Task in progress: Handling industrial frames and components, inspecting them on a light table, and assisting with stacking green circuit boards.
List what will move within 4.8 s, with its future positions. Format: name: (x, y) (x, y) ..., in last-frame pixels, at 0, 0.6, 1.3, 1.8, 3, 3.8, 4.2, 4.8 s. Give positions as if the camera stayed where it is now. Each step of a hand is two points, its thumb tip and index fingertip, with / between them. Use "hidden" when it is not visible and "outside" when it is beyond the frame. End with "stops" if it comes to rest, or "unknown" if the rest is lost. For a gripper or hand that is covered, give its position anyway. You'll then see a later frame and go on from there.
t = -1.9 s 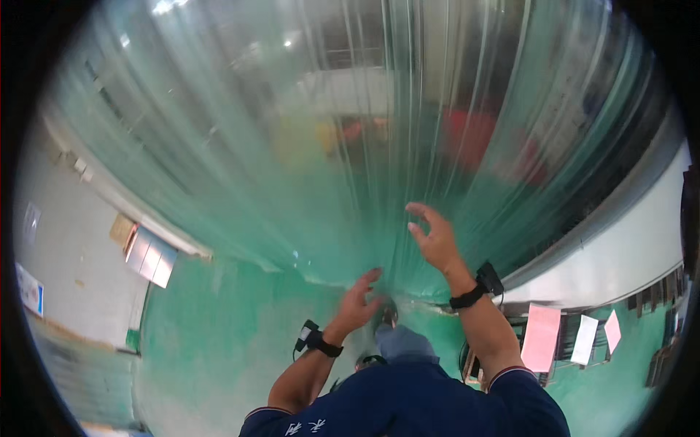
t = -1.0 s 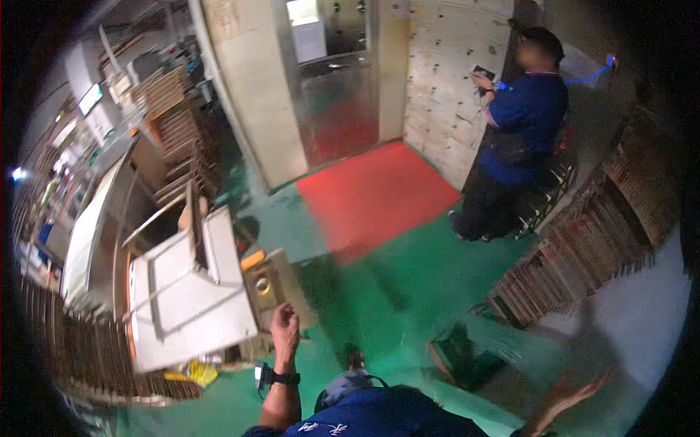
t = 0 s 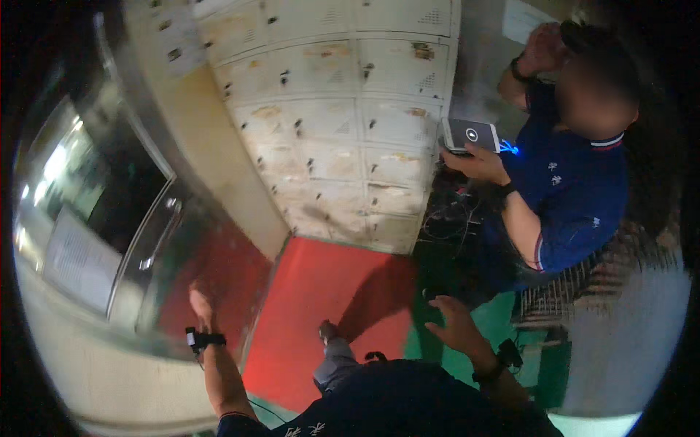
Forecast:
steel door with window and paper notice: (137, 235) (155, 220) (139, 362) (165, 424) hidden hidden hidden hidden
steel door with window: hidden hidden (110, 202) (110, 202) (87, 190) (71, 195) (66, 198) hidden
left hand: (207, 285)/(201, 281) (192, 217)/(187, 215) (258, 336)/(248, 337) (316, 351)/(311, 360) (128, 273)/(126, 279) (113, 238)/(112, 243) (103, 214)/(101, 218) (95, 191)/(95, 192)
right hand: (430, 325)/(434, 301) (341, 225)/(345, 203) (216, 179)/(205, 169) (153, 216)/(144, 202) (109, 156)/(111, 146) (80, 183)/(77, 178) (82, 195)/(77, 193) (105, 170)/(104, 167)

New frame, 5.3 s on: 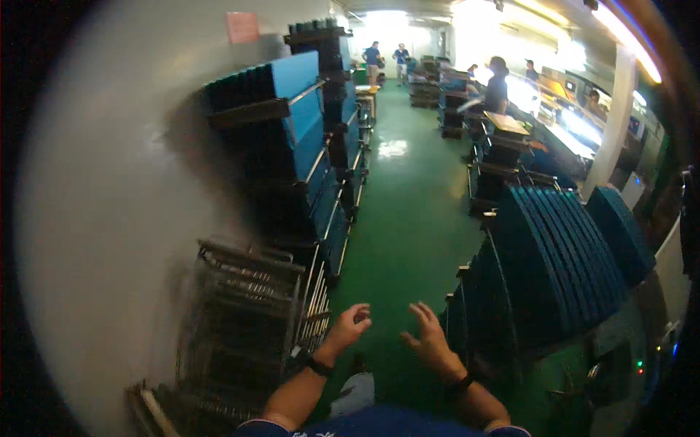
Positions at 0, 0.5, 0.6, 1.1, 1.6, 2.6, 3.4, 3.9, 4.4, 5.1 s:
left hand: (369, 324)/(368, 310) (381, 183)/(381, 180) (386, 171)/(385, 170) (397, 123)/(396, 124) (384, 100)/(382, 100) (389, 80)/(389, 80) (406, 75)/(406, 76) (414, 73)/(415, 74) (416, 71)/(416, 71) (409, 67)/(409, 67)
right hand: (404, 337)/(412, 309) (420, 191)/(431, 180) (422, 177)/(432, 168) (427, 129)/(433, 124) (414, 101)/(416, 99) (408, 81)/(410, 80) (421, 75)/(423, 75) (427, 69)/(430, 69) stops

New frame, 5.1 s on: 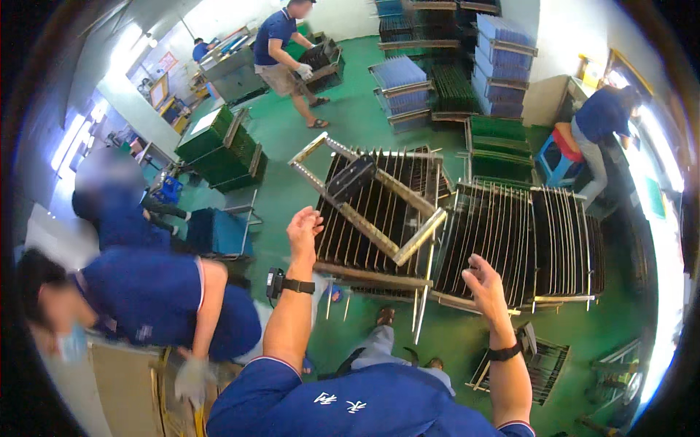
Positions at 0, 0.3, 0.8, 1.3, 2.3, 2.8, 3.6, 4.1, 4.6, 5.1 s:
slotted metal frame: (366, 198) (364, 190) (369, 204) (372, 202) (373, 199) (369, 215) (393, 126) (415, 115) (417, 101) (392, 80)
black glossy panel: (351, 179) (352, 174) (362, 193) (358, 183) (359, 182) (343, 194) (383, 106) (407, 97) (420, 85) (398, 68)
left hand: (311, 217)/(312, 209) (298, 185)/(294, 179) (306, 166)/(303, 164) (290, 165)/(290, 168) (284, 177)/(286, 180) (273, 184)/(274, 186) (313, 130)/(319, 134) (409, 124)/(409, 130) (400, 100)/(404, 106) (381, 81)/(383, 86)
right hand: (466, 272)/(474, 256) (453, 223)/(463, 227) (430, 242)/(433, 258) (456, 215)/(459, 229) (455, 184)/(456, 188) (451, 197)/(452, 191) (435, 160)/(439, 165) (418, 133)/(426, 137) (421, 124)/(420, 132) (403, 87)/(404, 94)

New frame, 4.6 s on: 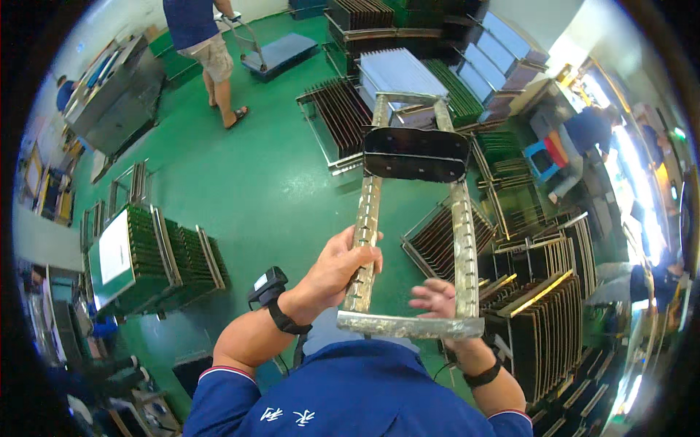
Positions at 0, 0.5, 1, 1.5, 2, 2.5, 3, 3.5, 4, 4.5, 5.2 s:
slotted metal frame: (415, 213) (312, 137) (249, 54) (240, 25) (247, 25) (248, 21) (248, 22) (247, 22) (248, 31) stops
black glossy panel: (416, 154) (329, 90) (261, 25) (254, 3) (266, 3) (269, 1) (268, 3) (268, 2) (269, 12) stops
left hand: (377, 249)/(379, 236) (273, 149)/(283, 154) (225, 55)/(232, 62) (224, 23)/(230, 28) (234, 21)/(241, 27) (237, 15)/(244, 21) (239, 13)/(244, 20) (238, 13)/(243, 20) (238, 23)/(244, 30) (235, 19)/(240, 26) (231, 21)/(236, 30)
right hand: (441, 291)/(427, 283) (359, 167)/(355, 169) (275, 55)/(277, 63) (260, 19)/(257, 29) (259, 25)/(258, 34) (258, 22)/(255, 31) (259, 25)/(255, 33) (262, 25)/(255, 31) (268, 36)/(257, 39) (267, 29)/(255, 33) (263, 29)/(252, 36)

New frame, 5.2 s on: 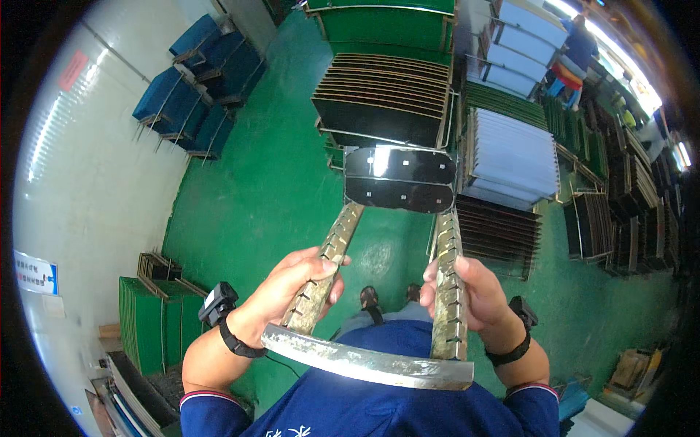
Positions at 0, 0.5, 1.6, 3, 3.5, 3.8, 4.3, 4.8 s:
slotted metal frame: (388, 262) (397, 224) (380, 264) (381, 264) (385, 263) (384, 265) (390, 248) (386, 237)
black glossy panel: (399, 179) (404, 153) (386, 194) (385, 194) (392, 191) (392, 193) (391, 187) (391, 183)
left hand: (329, 261)/(347, 263) (332, 247)/(350, 243) (319, 277)/(338, 276) (326, 275)/(342, 273) (320, 274)/(342, 273) (321, 272)/(340, 272) (345, 265)/(356, 261) (353, 268)/(357, 257)
right hand: (463, 257)/(428, 274) (471, 236)/(437, 254) (447, 204)/(440, 202) (457, 189)/(453, 183) (454, 189)/(448, 182) (455, 198)/(449, 198) (461, 254)/(434, 255) (431, 318)/(427, 294)

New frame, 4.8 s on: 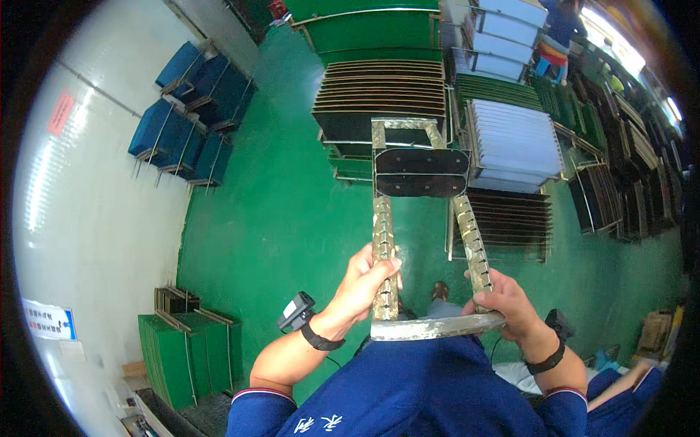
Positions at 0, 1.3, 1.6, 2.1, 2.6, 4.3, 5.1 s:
slotted metal frame: (424, 224) (432, 244) (430, 240) (433, 226) (405, 182) (412, 192) (427, 199)
black glossy panel: (421, 173) (457, 192) (453, 187) (508, 157) (510, 195) (511, 192) (545, 177)
left hand: (397, 260)/(397, 250) (385, 244)/(398, 242) (384, 242)/(395, 241) (386, 247)/(396, 242) (381, 237)/(379, 222) (379, 242)/(381, 227) (375, 247)/(382, 231)
right hand: (480, 293)/(469, 274) (502, 213)/(499, 210) (499, 210)/(497, 209) (531, 217)/(526, 217) (516, 260)/(513, 257) (512, 255)/(509, 249) (529, 245)/(528, 233)

